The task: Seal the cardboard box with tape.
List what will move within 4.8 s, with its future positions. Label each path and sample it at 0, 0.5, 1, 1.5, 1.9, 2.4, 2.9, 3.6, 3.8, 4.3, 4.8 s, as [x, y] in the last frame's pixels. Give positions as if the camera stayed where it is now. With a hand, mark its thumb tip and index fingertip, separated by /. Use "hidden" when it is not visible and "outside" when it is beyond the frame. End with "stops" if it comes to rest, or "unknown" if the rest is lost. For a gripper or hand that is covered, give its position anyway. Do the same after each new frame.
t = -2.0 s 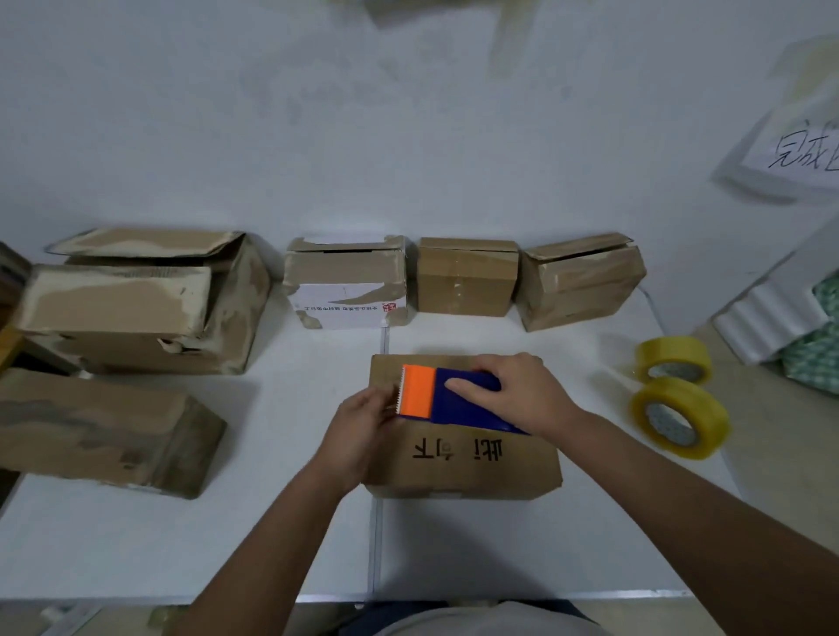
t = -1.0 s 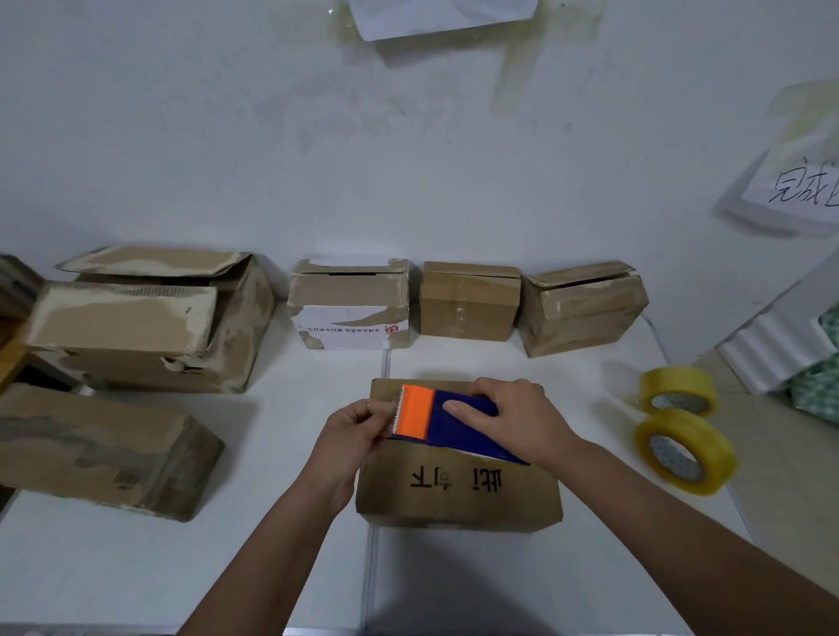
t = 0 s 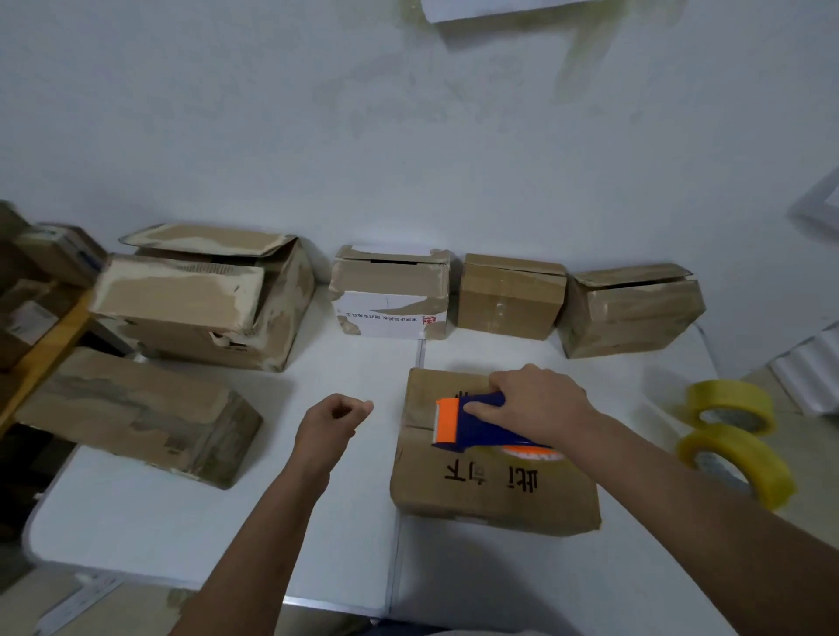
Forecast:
brown cardboard box with black Chinese characters: [493, 452] [493, 452] [493, 452] [496, 450] [496, 450] [497, 453] [499, 451] [432, 428] [430, 427] [438, 428] [439, 416]
blue and orange tape dispenser with tape roll: [496, 426] [479, 425] [472, 421] [472, 420] [480, 420] [506, 425] [583, 438] [502, 435] [515, 437] [593, 479] [578, 490]
left hand: [369, 401]/[362, 417] [366, 409]/[364, 420] [398, 430]/[402, 438] [414, 436]/[414, 414] [414, 406]/[404, 380] [418, 410]/[407, 379] [469, 417]/[461, 377] [431, 401]/[430, 368] [429, 401]/[429, 366] [444, 406]/[436, 367] [505, 435]/[491, 392]
right hand: [462, 399]/[493, 397] [448, 396]/[483, 393] [443, 394]/[481, 395] [443, 392]/[479, 393] [454, 388]/[481, 396] [474, 397]/[497, 402] [542, 402]/[571, 411] [469, 403]/[492, 402] [487, 409]/[508, 409] [576, 452]/[574, 450] [565, 473]/[560, 462]

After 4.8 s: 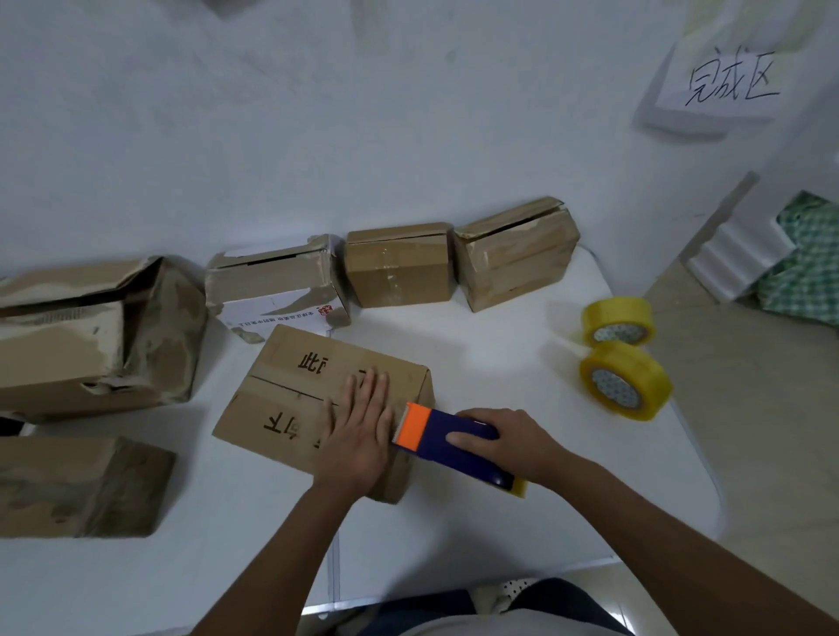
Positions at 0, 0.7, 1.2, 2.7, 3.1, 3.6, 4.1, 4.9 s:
brown cardboard box with black Chinese characters: [328, 409] [339, 413] [329, 408] [326, 401] [324, 394] [330, 381] [336, 381] [372, 368]
blue and orange tape dispenser with tape roll: [459, 446] [521, 475] [484, 463] [487, 425] [487, 425] [486, 421] [477, 412] [426, 429]
left hand: [387, 411]/[379, 370] [414, 421]/[405, 379] [413, 429]/[405, 389] [392, 423]/[401, 388] [399, 449]/[400, 396] [330, 473]/[358, 433] [344, 460]/[348, 416] [375, 390]/[389, 388]
right hand: [448, 433]/[449, 421] [517, 454]/[511, 439] [471, 444]/[484, 449] [420, 445]/[407, 452] [415, 446]/[408, 438] [467, 441]/[495, 428] [490, 412]/[496, 418] [442, 397]/[457, 397]

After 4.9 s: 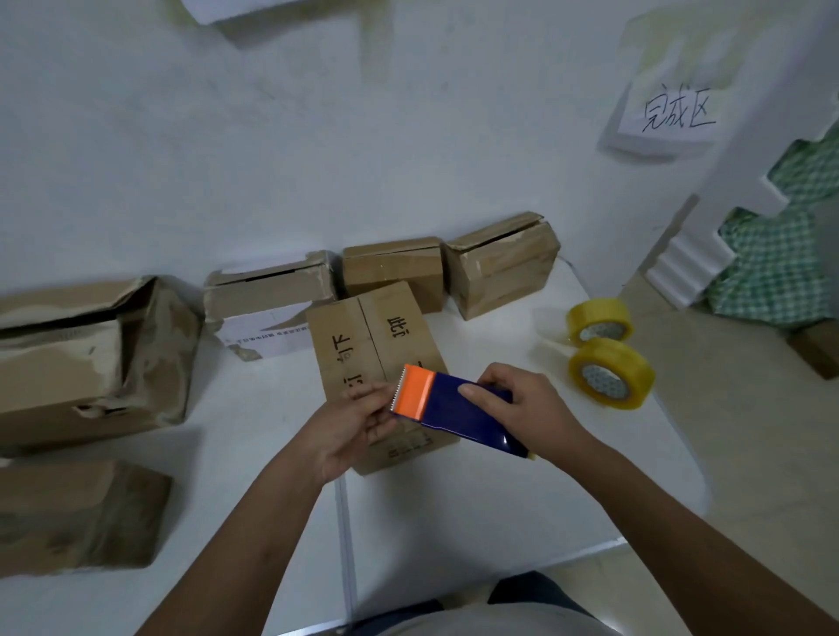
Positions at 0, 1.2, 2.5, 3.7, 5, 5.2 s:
blue and orange tape dispenser with tape roll: [460, 410] [522, 398] [519, 393] [501, 410] [534, 422] [502, 414]
left hand: [395, 389]/[405, 387] [307, 446]/[305, 453] [329, 431]/[310, 443] [399, 464]/[402, 419] [432, 411]/[422, 363] [434, 411]/[420, 361]
right hand: [464, 387]/[474, 389] [493, 364]/[516, 376] [495, 368]/[513, 375] [477, 382]/[498, 393] [523, 412]/[526, 398] [496, 407]/[505, 393]

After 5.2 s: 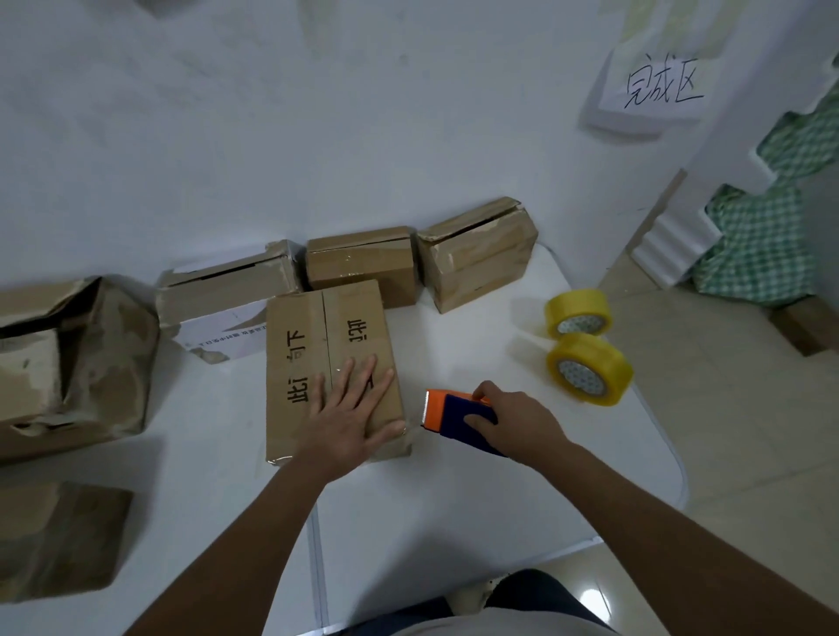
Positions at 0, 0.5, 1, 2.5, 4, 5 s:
blue and orange tape dispenser with tape roll: [472, 421] [505, 379] [485, 411] stops
left hand: [400, 420]/[386, 366] [397, 411]/[380, 362] [370, 389]/[381, 364] [413, 440]/[383, 396] [378, 440]/[391, 398] [260, 499]/[287, 492]
right hand: [468, 412]/[478, 395] [499, 366]/[522, 364] [425, 437]/[404, 409] [447, 405]/[449, 416] [403, 441]/[401, 397] [290, 474]/[286, 427]

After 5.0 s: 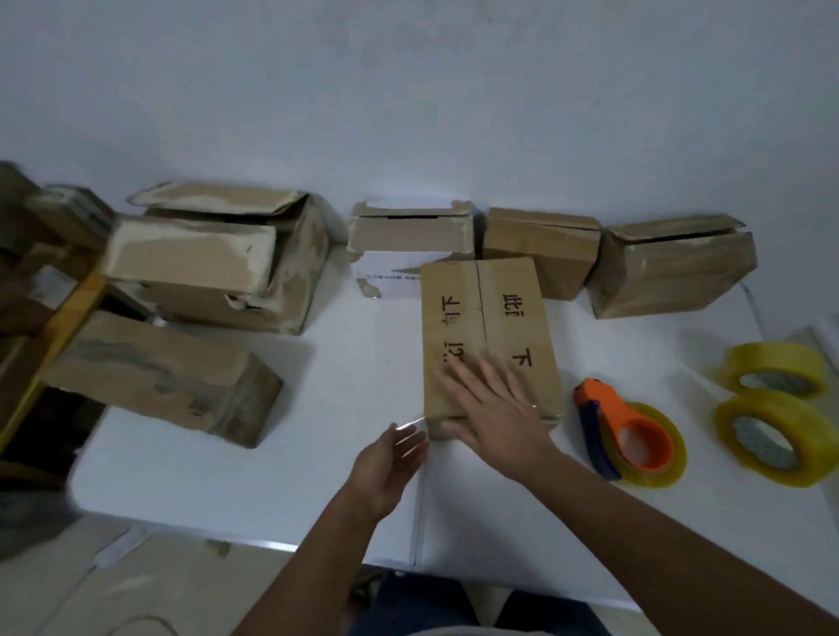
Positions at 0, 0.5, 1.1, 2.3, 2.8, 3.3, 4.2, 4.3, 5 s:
brown cardboard box with black Chinese characters: [486, 346] [478, 344] [482, 345] [488, 342] [478, 353] [430, 358] [469, 373] [484, 372] [506, 355]
left hand: [397, 430]/[419, 434] [402, 411]/[414, 413] [415, 397]/[421, 396] [429, 420]/[423, 380] [471, 378]/[463, 337] [456, 417]/[484, 360] [477, 482]/[457, 393] [471, 458]/[472, 391] [505, 430]/[514, 387]
right hand: [445, 420]/[444, 375] [449, 418]/[448, 375] [447, 417]/[449, 375] [449, 419]/[448, 376] [534, 365]/[549, 346] [554, 369]/[564, 354] [537, 394]/[539, 373] [545, 411]/[546, 385] [605, 442]/[627, 429]

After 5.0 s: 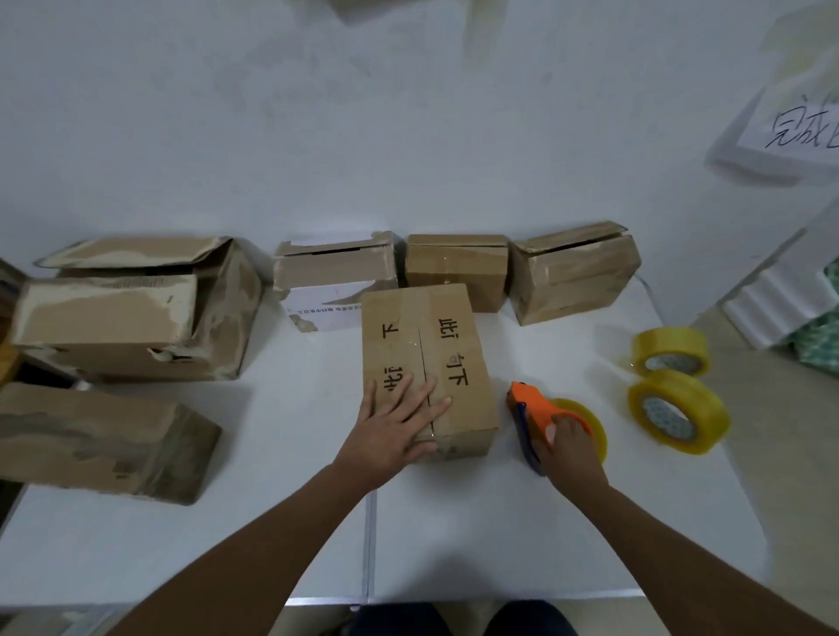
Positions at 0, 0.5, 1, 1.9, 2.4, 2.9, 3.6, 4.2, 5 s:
blue and orange tape dispenser with tape roll: [556, 428] [557, 426] [566, 424] [539, 440] [513, 420] [543, 426] [590, 427] [585, 417] [566, 428]
left hand: [434, 443]/[440, 400] [429, 446]/[437, 397] [438, 441]/[442, 399] [466, 409]/[478, 407] [434, 395]/[451, 396] [353, 387]/[360, 389] [328, 416]/[333, 420] [369, 427]/[344, 437] [365, 422]/[340, 427]
right hand: [534, 440]/[554, 424] [522, 434]/[531, 417] [583, 404]/[580, 428] [550, 417]/[554, 412] [516, 396]/[527, 391] [529, 398]/[541, 394] [569, 395]/[583, 401] [559, 384]/[579, 399] [546, 395]/[569, 419]

